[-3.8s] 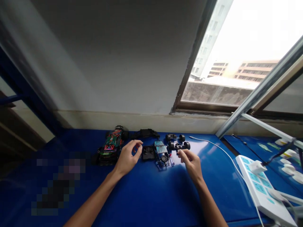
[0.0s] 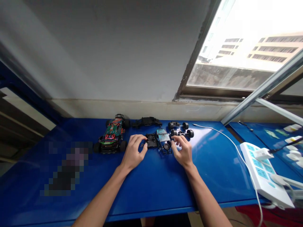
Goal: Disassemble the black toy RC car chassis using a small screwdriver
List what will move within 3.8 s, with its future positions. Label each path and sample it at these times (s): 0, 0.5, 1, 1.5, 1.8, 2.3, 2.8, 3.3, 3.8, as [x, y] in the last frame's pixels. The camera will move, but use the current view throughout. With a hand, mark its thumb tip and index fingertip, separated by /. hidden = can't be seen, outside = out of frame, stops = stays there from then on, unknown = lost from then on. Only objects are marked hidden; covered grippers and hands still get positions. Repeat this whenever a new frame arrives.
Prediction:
black plastic interior tray: [151, 141] [150, 142] [150, 141] [149, 139] [147, 140] [151, 142] [143, 141] [155, 143] [151, 149]
teal and black car body shell: [164, 141] [163, 139] [162, 138] [167, 136] [161, 139] [162, 140] [152, 139] [161, 141] [157, 141]
left hand: [146, 143]/[147, 140] [151, 149]/[153, 136] [152, 147]/[152, 131] [153, 147]/[147, 130] [154, 149]/[145, 131] [156, 152]/[149, 135] [155, 154]/[142, 133] [154, 154]/[157, 142] [151, 156]/[154, 145]
right hand: [170, 141]/[171, 136] [162, 144]/[163, 133] [161, 144]/[163, 136] [170, 142]/[172, 133] [163, 148]/[167, 134] [165, 144]/[168, 131] [153, 142]/[151, 130] [163, 140]/[157, 130] [159, 145]/[155, 132]

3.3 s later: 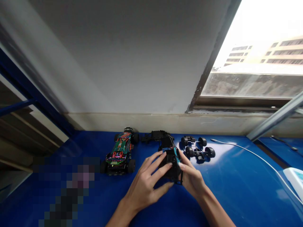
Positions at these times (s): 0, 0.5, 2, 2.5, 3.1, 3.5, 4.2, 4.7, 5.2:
black plastic interior tray: [169, 166] [165, 174] [166, 172] [166, 171] [164, 169] [163, 169] [164, 165] [165, 163] [166, 160]
teal and black car body shell: [177, 163] [172, 163] [173, 167] [173, 167] [172, 164] [171, 167] [172, 171] [172, 169] [173, 167]
left hand: [169, 181]/[172, 165] [164, 182]/[168, 168] [165, 176]/[164, 166] [165, 176]/[163, 164] [165, 175]/[163, 158] [163, 177]/[162, 154] [164, 174]/[165, 155] [164, 172]/[166, 160] [164, 172]/[168, 165]
right hand: [179, 163]/[171, 149] [175, 169]/[168, 151] [176, 184]/[170, 157] [176, 182]/[170, 156] [174, 175]/[170, 153] [172, 166]/[164, 153] [170, 157]/[162, 154] [171, 156]/[164, 152] [171, 156]/[165, 149]

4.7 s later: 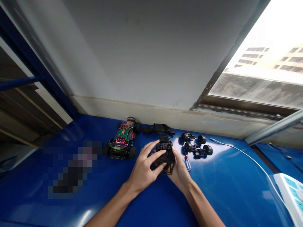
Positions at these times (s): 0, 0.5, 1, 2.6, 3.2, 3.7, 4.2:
black plastic interior tray: [164, 154] [166, 152] [167, 148] [191, 144] [193, 145] [193, 145] [183, 148]
teal and black car body shell: [170, 160] [171, 158] [168, 155] [191, 151] [193, 151] [192, 152] [184, 154]
black RC car chassis: [159, 129] [159, 129] [159, 129] [163, 127] [168, 127] [166, 146] [167, 150]
left hand: [163, 162]/[166, 151] [162, 161]/[167, 156] [162, 157]/[161, 142] [163, 134]/[163, 125] [176, 130]/[170, 122] [162, 135]/[169, 130] [165, 149]/[166, 134]
right hand: [171, 148]/[164, 144] [171, 148]/[165, 142] [163, 155]/[167, 143] [195, 141]/[189, 139] [198, 141]/[189, 137] [196, 142]/[190, 137] [184, 147]/[185, 140]

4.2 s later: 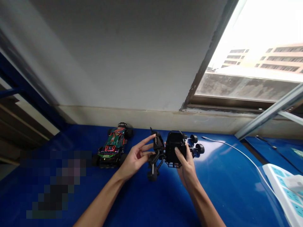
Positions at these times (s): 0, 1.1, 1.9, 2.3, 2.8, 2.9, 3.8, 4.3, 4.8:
teal and black car body shell: [175, 156] [171, 154] [165, 152] [165, 154] [164, 156] [164, 156] [164, 147] [163, 150] [161, 150]
black RC car chassis: [157, 153] [142, 150] [154, 150] [153, 152] [153, 154] [153, 154] [158, 155] [171, 163] [172, 158]
left hand: [155, 153]/[156, 137] [138, 136]/[150, 141] [157, 166]/[157, 142] [156, 171]/[156, 142] [155, 171]/[158, 145] [156, 172]/[158, 145] [157, 165]/[155, 139] [160, 166]/[155, 139] [159, 160]/[157, 144]
right hand: [174, 149]/[175, 141] [181, 142]/[170, 139] [160, 165]/[167, 142] [161, 168]/[167, 147] [162, 170]/[166, 149] [162, 170]/[166, 150] [161, 171]/[163, 149] [164, 157]/[168, 144] [161, 158]/[163, 152]

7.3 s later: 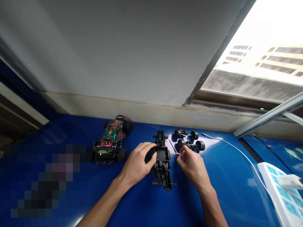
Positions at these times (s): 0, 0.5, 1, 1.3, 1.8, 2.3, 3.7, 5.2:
black RC car chassis: [162, 161] [163, 160] [159, 163] [158, 164] [157, 166] stops
small red and purple screwdriver: [178, 154] [184, 138] [172, 123] [168, 133] [150, 141] [149, 142] [153, 140] [154, 140]
left hand: [155, 153]/[158, 146] [159, 158]/[164, 147] [155, 164]/[155, 150] [155, 165]/[151, 146] [138, 142]/[144, 141] [139, 142]/[145, 142] [142, 155]/[148, 150] [145, 150]/[149, 145]
right hand: [179, 156]/[180, 156] [187, 138]/[190, 135] [172, 122]/[174, 115] [167, 132]/[168, 130] [147, 144]/[144, 145] [145, 145]/[143, 146] [153, 140]/[151, 142] [156, 139]/[154, 141]

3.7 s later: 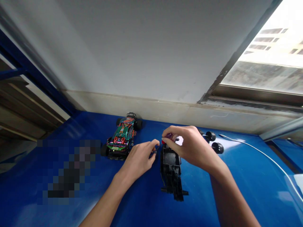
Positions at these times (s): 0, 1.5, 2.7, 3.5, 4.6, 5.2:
black RC car chassis: [171, 167] [171, 167] [172, 165] [170, 167] [171, 156] [171, 156]
small red and purple screwdriver: [166, 140] [167, 140] [188, 147] [171, 159] [174, 150] [176, 145]
left hand: [153, 154]/[159, 149] [156, 149]/[161, 144] [159, 160]/[169, 157] [160, 164]/[167, 163] [165, 164]/[170, 155] [165, 163]/[172, 153]
right hand: [165, 139]/[163, 141] [169, 139]/[167, 141] [189, 146]/[185, 146] [172, 161]/[171, 167] [176, 147]/[162, 135] [175, 150]/[176, 130]

